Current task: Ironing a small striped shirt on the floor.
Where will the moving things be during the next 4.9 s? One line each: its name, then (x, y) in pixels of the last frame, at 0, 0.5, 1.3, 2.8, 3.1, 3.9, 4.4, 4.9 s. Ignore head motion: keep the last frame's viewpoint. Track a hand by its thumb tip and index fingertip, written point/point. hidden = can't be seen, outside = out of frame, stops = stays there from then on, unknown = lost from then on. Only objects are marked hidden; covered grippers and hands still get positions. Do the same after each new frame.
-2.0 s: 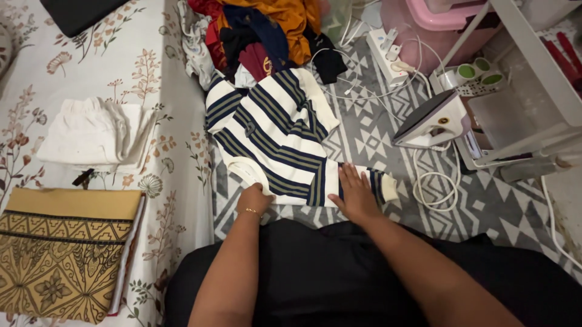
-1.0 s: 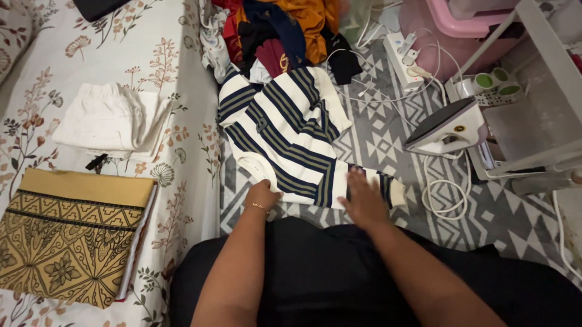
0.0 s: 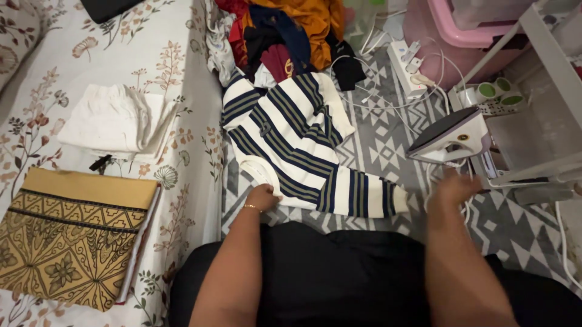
white and purple iron: (452, 138) (421, 130) (337, 178) (362, 175) (366, 184) (371, 166) (347, 181) (337, 184)
right hand: (445, 168)/(460, 166) (430, 145)/(432, 126) (347, 176)/(341, 172) (369, 172)/(366, 174) (376, 188)/(376, 190) (382, 168)/(373, 165) (351, 179)/(350, 180) (342, 184)/(340, 184)

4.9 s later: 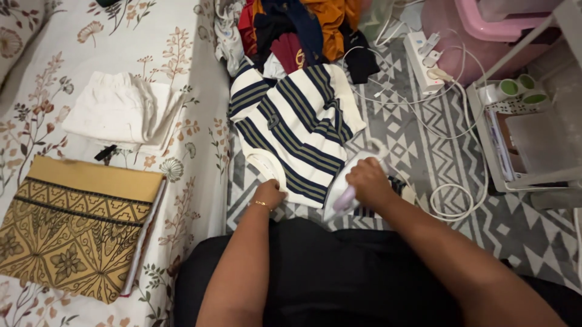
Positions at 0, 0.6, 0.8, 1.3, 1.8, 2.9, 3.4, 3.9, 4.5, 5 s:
striped shirt: (295, 137) (294, 138) (294, 138) (294, 138) (296, 138) (303, 137) (302, 136) (320, 160) (318, 224) (320, 201)
white and purple iron: (350, 185) (346, 187) (358, 176) (390, 190) (392, 182) (494, 158) (506, 165) stops
left hand: (286, 195)/(279, 190) (285, 195)/(279, 190) (285, 193)/(278, 188) (287, 195)/(280, 190) (288, 194)/(280, 189) (292, 191)/(297, 180) (292, 183)/(295, 177) (259, 182)/(258, 179) (283, 161)/(274, 157) (301, 161)/(292, 156)
right hand: (354, 183)/(352, 183) (352, 185)/(351, 187) (366, 169)/(363, 169) (396, 193)/(396, 190) (395, 184)/(394, 184) (483, 166)/(498, 162) (402, 218)/(404, 205) (464, 193)/(466, 184) (453, 204)/(455, 182) (424, 187)/(432, 181)

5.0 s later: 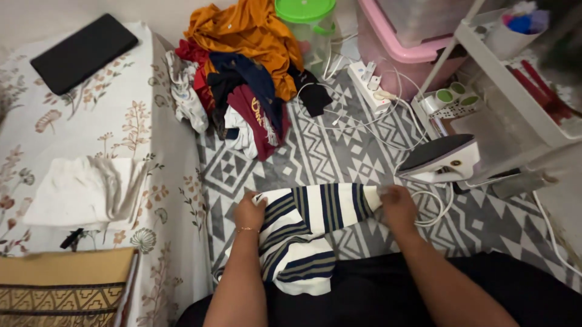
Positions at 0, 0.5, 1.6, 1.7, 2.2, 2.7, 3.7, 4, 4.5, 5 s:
white and purple iron: (443, 161) (436, 158) (289, 208) (289, 215) (317, 201) (320, 195) (332, 204) (322, 193) (302, 215) (330, 219)
left hand: (265, 197)/(256, 194) (268, 209)/(238, 191) (260, 208)/(244, 203) (260, 208)/(243, 203) (262, 211)/(243, 202) (263, 211)/(244, 202) (265, 214)/(247, 204) stops
right hand: (385, 195)/(391, 187) (443, 169)/(465, 167) (298, 195)/(310, 190) (304, 210)/(315, 205) (324, 187)/(336, 183) (323, 178)/(337, 176) (335, 190)/(349, 190) (324, 176)/(337, 173) (302, 206)/(312, 203) (330, 206)/(343, 202)

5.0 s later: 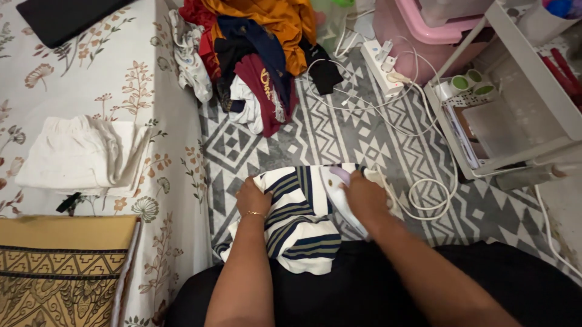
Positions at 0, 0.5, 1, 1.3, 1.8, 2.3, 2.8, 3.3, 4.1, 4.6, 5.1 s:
striped shirt: (295, 216) (294, 213) (293, 215) (293, 211) (296, 220) (275, 216) (243, 275) (345, 192) (325, 160) (328, 175) (328, 178)
white and purple iron: (348, 198) (443, 142) (455, 142) (454, 142) (461, 153) stops
left hand: (271, 193)/(252, 178) (270, 193)/(250, 178) (271, 193)/(250, 178) (273, 190)/(252, 176) (297, 198)/(290, 184) (224, 167)/(268, 158) outside/(205, 258) (199, 116)/(226, 120) (267, 218)/(272, 215) (256, 244)/(261, 230) (297, 239)/(290, 231)
right hand: (341, 185)/(354, 183) (448, 142)/(457, 132) (461, 150)/(475, 144) (452, 155)/(465, 155) (355, 187)/(370, 179) outside/(305, 302) (384, 226)/(400, 200) (455, 114)/(446, 109) (393, 210)/(388, 201) (388, 233)/(382, 226) (454, 175)/(456, 174)

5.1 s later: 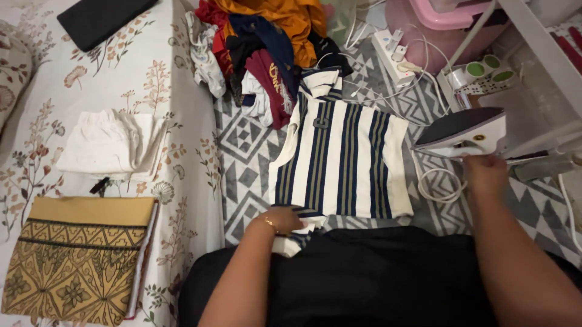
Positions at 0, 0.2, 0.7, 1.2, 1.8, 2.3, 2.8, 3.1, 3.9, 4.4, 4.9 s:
white and purple iron: (466, 134) (468, 135) (356, 173) (313, 176) (272, 195) (270, 193) (319, 176) (328, 197) (330, 198) (301, 183) (284, 172)
left hand: (306, 219)/(301, 212) (290, 202)/(282, 207) (271, 196)/(266, 201) (278, 220)/(269, 214) (272, 219)/(264, 216) (272, 222)/(264, 215) (276, 213)/(268, 213) (274, 208)/(264, 210) (272, 206)/(264, 209) (273, 200)/(265, 203) (271, 203)/(265, 209)
right hand: (468, 159)/(471, 158) (468, 150)/(486, 142) (369, 171)/(370, 164) (312, 174)/(321, 164) (274, 199)/(277, 187) (273, 199)/(277, 185) (317, 171)/(327, 161) (328, 196)/(334, 186) (329, 198)/(338, 187) (301, 193)/(309, 178) (287, 178)/(292, 168)

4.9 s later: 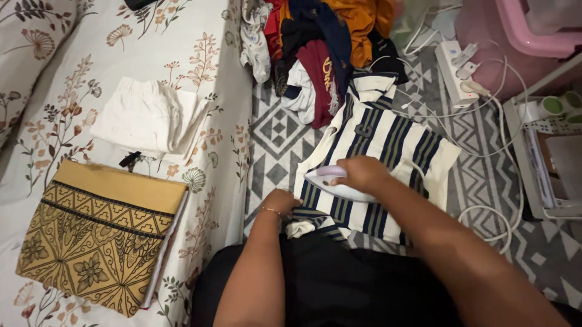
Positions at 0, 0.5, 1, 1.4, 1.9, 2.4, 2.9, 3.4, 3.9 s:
white and purple iron: (341, 182) (326, 186) (319, 201) (332, 182) (323, 189) (404, 229) (461, 262) (562, 170) (551, 181)
left hand: (302, 202)/(294, 206) (302, 216)/(289, 213) (299, 219)/(289, 221) (299, 219)/(289, 220) (298, 220)/(291, 216) (301, 218)/(293, 214) (304, 212)/(294, 211) (315, 198)/(309, 194) (317, 196)/(311, 191)
right hand: (332, 184)/(339, 173) (313, 185)/(323, 173) (311, 200)/(315, 186) (323, 187)/(331, 174) (309, 191)/(320, 180) (390, 221)/(400, 214) (448, 256)/(456, 245) (551, 180)/(576, 167) (528, 193)/(562, 195)

